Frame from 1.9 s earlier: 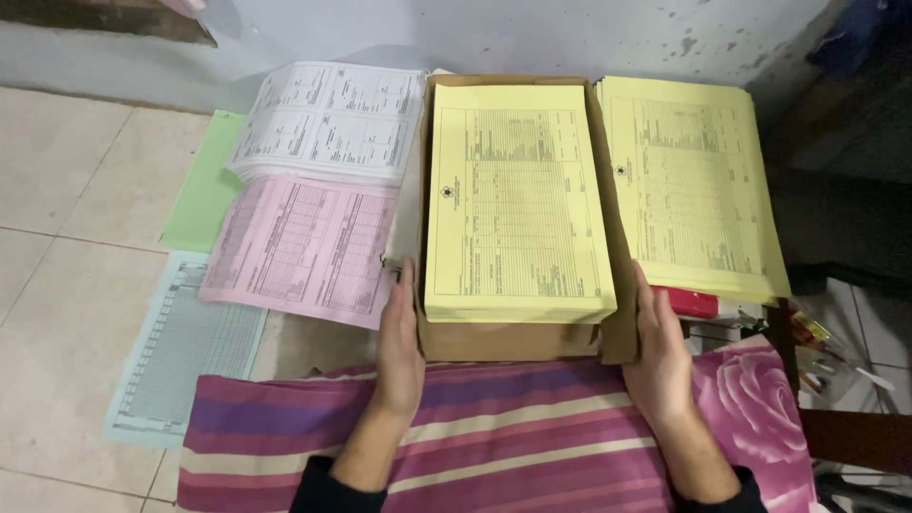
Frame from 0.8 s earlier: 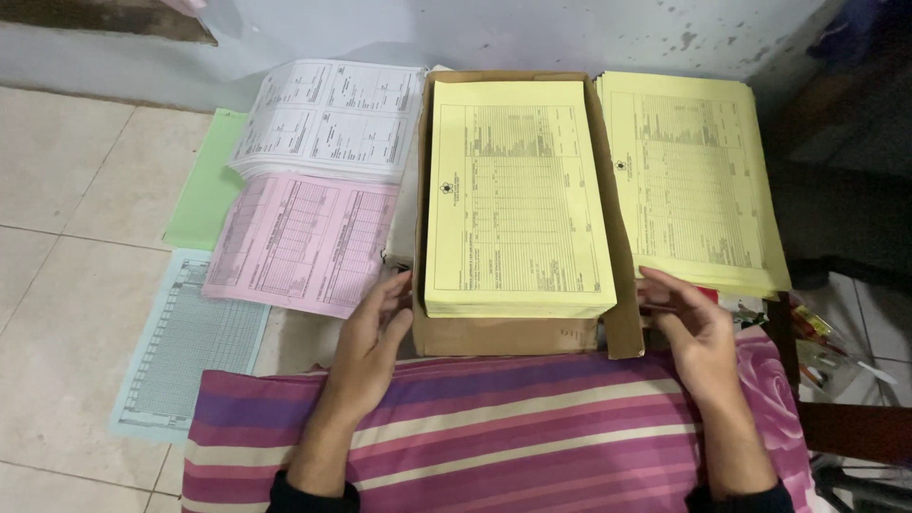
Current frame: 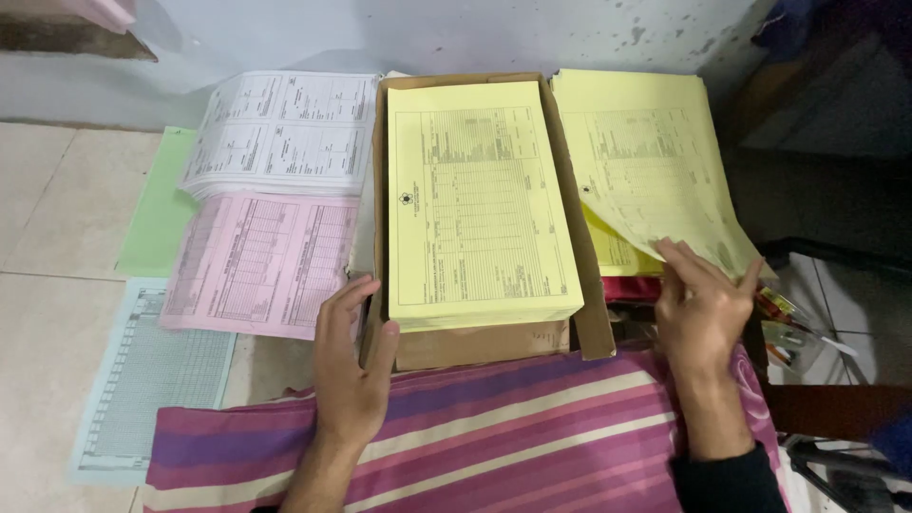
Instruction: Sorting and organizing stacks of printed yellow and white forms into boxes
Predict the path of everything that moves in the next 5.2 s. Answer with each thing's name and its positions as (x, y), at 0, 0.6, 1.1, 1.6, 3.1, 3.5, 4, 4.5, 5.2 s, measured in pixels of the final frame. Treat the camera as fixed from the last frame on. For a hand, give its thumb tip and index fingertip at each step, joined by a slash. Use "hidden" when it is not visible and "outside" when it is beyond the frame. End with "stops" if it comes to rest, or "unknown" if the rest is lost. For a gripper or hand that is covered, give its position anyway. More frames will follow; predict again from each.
yellow printed form with crest: (658, 182) (546, 197) (477, 213) (473, 211) (469, 201) stops
left hand: (392, 323)/(377, 283) (472, 328)/(468, 292) (419, 321)/(431, 313) (429, 333)/(409, 302) (412, 309)/(407, 293) (420, 315)/(408, 289) (462, 335)/(447, 290) (473, 346)/(459, 292) (473, 347)/(458, 294)
right hand: (668, 266)/(656, 250) (558, 293)/(533, 284) (522, 327)/(523, 304) (538, 322)/(553, 282) (532, 313)/(549, 275) (533, 313)/(547, 276) (532, 315)/(545, 276) (504, 302)/(508, 250) (451, 132)/(472, 99)

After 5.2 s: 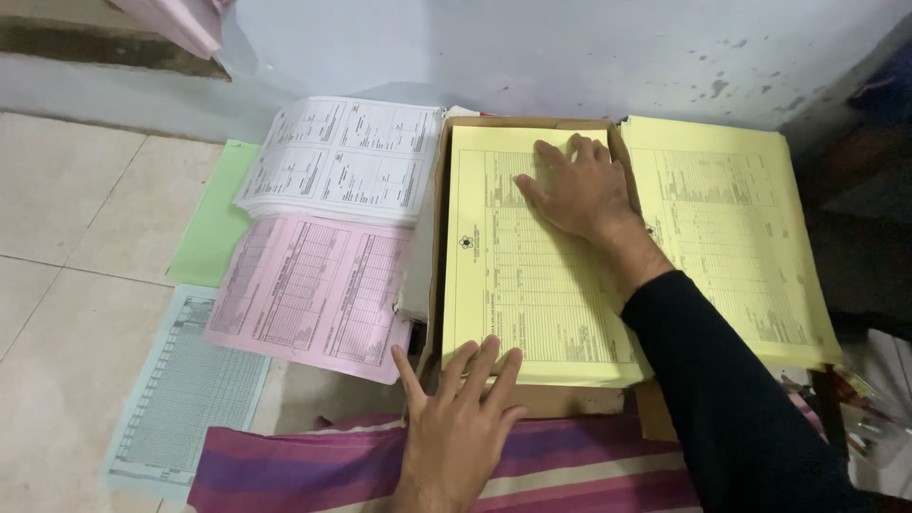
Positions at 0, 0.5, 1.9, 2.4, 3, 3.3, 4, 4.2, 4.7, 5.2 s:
yellow printed form with crest: (539, 249) (538, 250) (542, 260) (545, 262) (550, 260) (554, 261) (553, 258) (553, 258) (553, 258) hidden
yellow printed form with crest: (725, 232) (725, 232) (725, 232) (725, 232) (725, 232) (725, 232) (730, 241) (728, 243) (627, 241) (586, 268)
left hand: (528, 410)/(518, 352) (522, 414)/(515, 349) (463, 388)/(455, 270) (479, 395)/(436, 284) (495, 396)/(444, 289) (522, 391)/(435, 275) (507, 364)/(433, 278) (506, 364)/(431, 278) (499, 342)/(437, 280) (538, 412)/(506, 323)
right hand: (518, 177)/(540, 144) (516, 182)/(540, 143) (600, 389)/(607, 295) (611, 394)/(643, 276) (606, 401)/(644, 293) (706, 320)/(710, 289) (722, 346)/(731, 278) (762, 352)/(748, 287) (652, 357)/(622, 307) (548, 417)/(576, 315)

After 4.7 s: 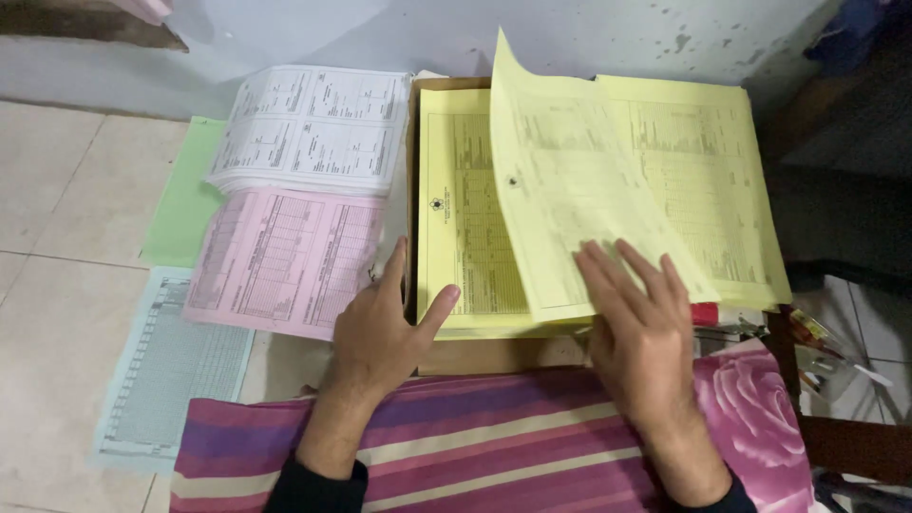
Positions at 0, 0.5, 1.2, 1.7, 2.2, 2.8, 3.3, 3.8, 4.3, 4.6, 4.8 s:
yellow printed form with crest: (584, 192) (542, 218) (527, 211) (516, 210) stops
left hand: (462, 292)/(403, 239) (501, 356)/(469, 275) (483, 340)/(451, 292) (484, 339)/(440, 272) (473, 329)/(452, 275) (464, 335)/(450, 277) (473, 337)/(447, 278) (470, 332)/(448, 275) (466, 330)/(448, 274) (466, 330)/(448, 274) (473, 335)/(450, 275)
right hand: (609, 301)/(579, 254) (512, 361)/(535, 263) (554, 341)/(571, 265) (559, 341)/(578, 265) (573, 324)/(577, 284) (628, 297)/(588, 286) (606, 324)/(585, 270) (572, 337)/(584, 273) (565, 331)/(583, 273) (565, 331)/(581, 279) (564, 331)/(578, 288)

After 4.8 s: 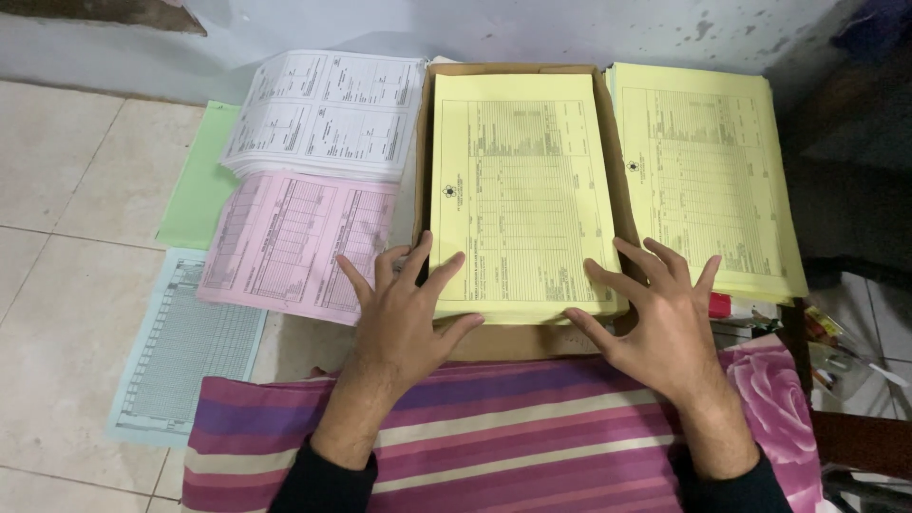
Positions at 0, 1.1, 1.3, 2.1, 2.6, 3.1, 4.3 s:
left hand: (481, 319)/(459, 259) (535, 380)/(539, 294) (533, 380)/(539, 292) (524, 391)/(534, 288) (527, 390)/(540, 293) (541, 400)/(554, 298) (542, 394)/(532, 281)
right hand: (573, 318)/(588, 275) (510, 134)/(519, 116) (510, 101)/(519, 91) (481, 115)/(513, 87) (574, 142)/(593, 92) (635, 273)/(652, 219) (639, 275)/(648, 227)

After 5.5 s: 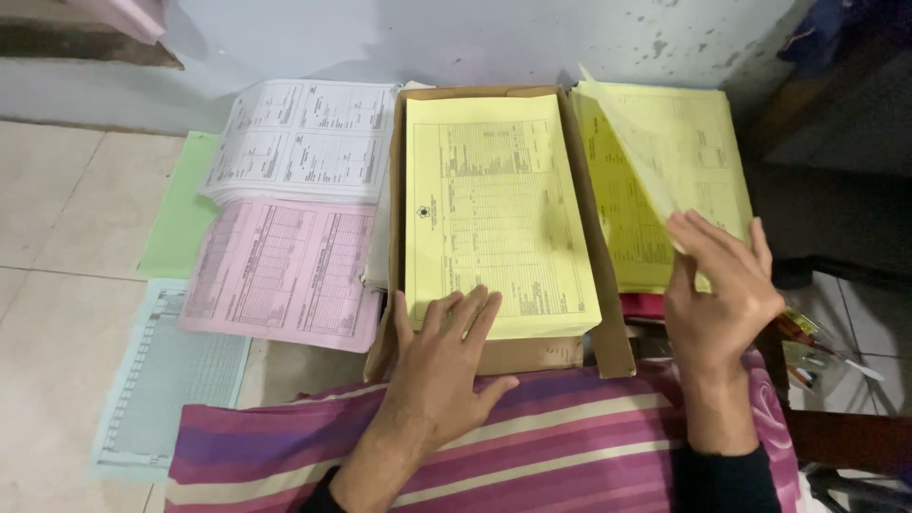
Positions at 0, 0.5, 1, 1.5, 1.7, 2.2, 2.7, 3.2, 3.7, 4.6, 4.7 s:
yellow printed form with crest: (658, 178) (520, 242) (506, 235) (503, 228) (500, 222) (497, 214) stops
left hand: (522, 380)/(496, 292) (479, 329)/(481, 279) (423, 326)/(435, 314) (459, 358)/(429, 308) (448, 353)/(429, 303) (447, 344)/(429, 299) (445, 340)/(428, 295) (499, 372)/(497, 288) (500, 386)/(510, 310) stops
right hand: (683, 232)/(674, 224) (522, 322)/(495, 316) (532, 341)/(541, 303) (545, 360)/(568, 272) (542, 351)/(563, 265) (542, 338)/(565, 254) (541, 335)/(563, 253) (540, 333)/(562, 271) (504, 288)/(513, 236) (505, 255)/(494, 233) (548, 250)/(542, 215)

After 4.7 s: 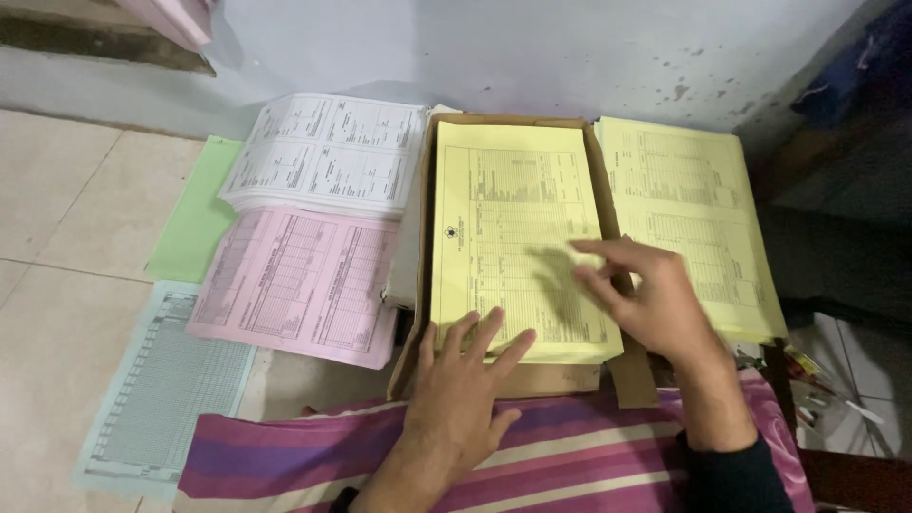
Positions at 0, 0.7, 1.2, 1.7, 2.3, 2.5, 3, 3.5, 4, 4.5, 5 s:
yellow form with two tables: (684, 218) (685, 223) (685, 222) (685, 221) (689, 219) (688, 220) (614, 217) (528, 239) (524, 237) (523, 231) (521, 225)
left hand: (521, 414)/(531, 329) (514, 404)/(524, 330) (513, 402)/(525, 330) (516, 402)/(527, 329) (516, 402)/(527, 328) (516, 404)/(527, 329) (534, 384)/(509, 295) (464, 340)/(482, 322) (489, 383)/(464, 317) (473, 363)/(448, 316) (459, 354)/(451, 318)
right hand: (577, 278)/(571, 243) (637, 306)/(654, 267) (632, 306)/(652, 272) (635, 303)/(654, 272) (640, 296)/(656, 273) (706, 303)/(701, 257) (632, 306)/(618, 289) (544, 370)/(545, 323) (562, 393)/(583, 297) (568, 375)/(589, 291) (573, 361)/(588, 292)

